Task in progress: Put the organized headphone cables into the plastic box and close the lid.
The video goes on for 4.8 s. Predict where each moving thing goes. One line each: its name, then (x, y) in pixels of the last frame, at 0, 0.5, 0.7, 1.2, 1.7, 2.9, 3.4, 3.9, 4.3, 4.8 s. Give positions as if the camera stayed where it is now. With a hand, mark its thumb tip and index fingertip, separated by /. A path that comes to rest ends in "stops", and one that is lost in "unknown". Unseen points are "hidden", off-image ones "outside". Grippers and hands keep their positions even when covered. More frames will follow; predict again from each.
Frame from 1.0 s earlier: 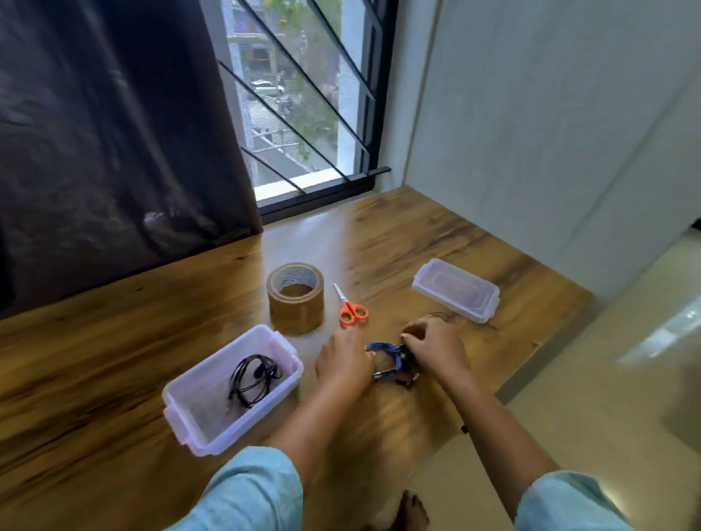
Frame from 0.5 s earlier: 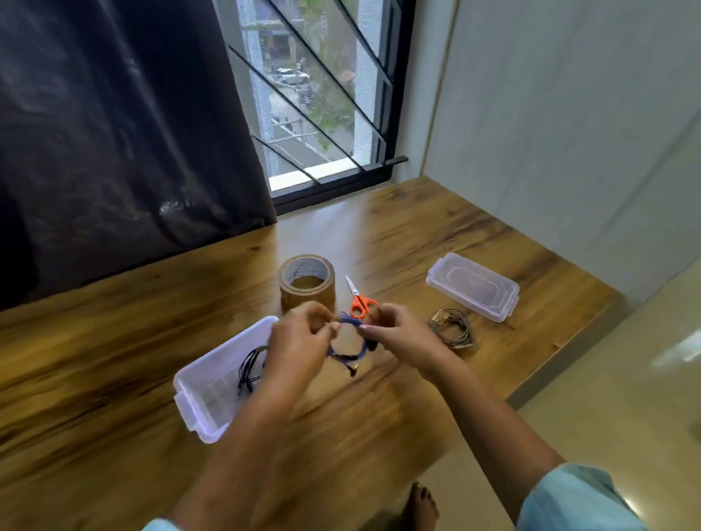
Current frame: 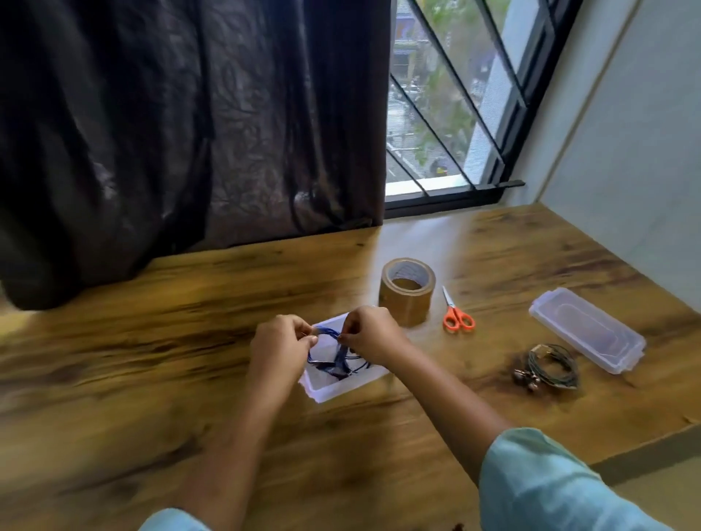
coiled grey headphone cable: (548, 368) (548, 368) (548, 368) (534, 365) (410, 316) (359, 345) (359, 345) (359, 345) hidden hidden
clear plastic lid: (587, 330) (587, 330) (587, 330) (587, 330) (587, 330) (595, 323) (582, 320) (504, 297) (368, 329) (338, 345)
left hand: (314, 333)/(313, 329) (345, 322)/(356, 314) (433, 326)/(442, 329) (521, 346)/(513, 344) (400, 307)/(400, 305) (486, 330)/(493, 335) (538, 312)/(525, 302) (462, 290)/(461, 278) (321, 337)/(317, 329) (303, 361)/(286, 354)
right hand: (341, 336)/(349, 343) (391, 319)/(384, 326) (486, 321)/(476, 319) (551, 366)/(553, 355) (424, 309)/(423, 303) (557, 331)/(569, 319) (604, 333)/(610, 323) (557, 311)/(552, 288) (420, 326)/(410, 302) (384, 328)/(384, 306)

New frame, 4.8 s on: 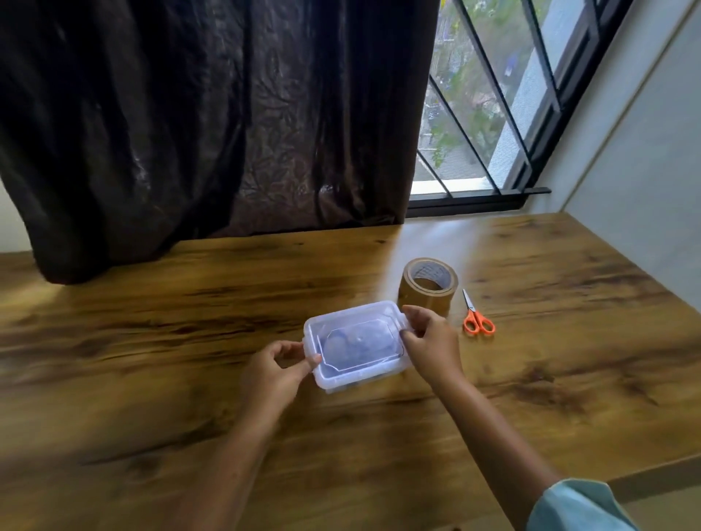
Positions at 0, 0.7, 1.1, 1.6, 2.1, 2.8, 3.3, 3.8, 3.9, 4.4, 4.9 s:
clear plastic lid: (357, 340) (359, 340) (362, 336) (361, 331) (338, 259) stops
clear plastic box with red latches: (358, 354) (359, 352) (363, 348) (362, 342) (340, 270) stops
roll of brown tape: (427, 288) (427, 288) (427, 288) (427, 288) (427, 288) (427, 288) (400, 290) (333, 325) (337, 323) (331, 326) (331, 326)
orange-handled scissors: (474, 316) (474, 316) (474, 316) (474, 316) (474, 316) (474, 316) (474, 316) (474, 316) (474, 316) (405, 312) (388, 321)
left hand: (323, 354)/(306, 346) (321, 354)/(310, 345) (320, 344)/(316, 343) (314, 334)/(312, 337) (300, 267)/(304, 274) (308, 249)/(295, 236) (381, 290)/(373, 284) (313, 317)/(297, 304) (324, 311)/(310, 291) (304, 325)/(296, 300) (284, 313)/(260, 294)
right hand: (404, 327)/(404, 305) (393, 340)/(400, 342) (395, 341)/(402, 339) (396, 334)/(403, 333) (373, 260)/(374, 259) (395, 231)/(392, 237) (425, 289)/(417, 285) (383, 313)/(374, 306) (423, 314)/(421, 300) (393, 333)/(399, 309) (388, 329)/(392, 303)

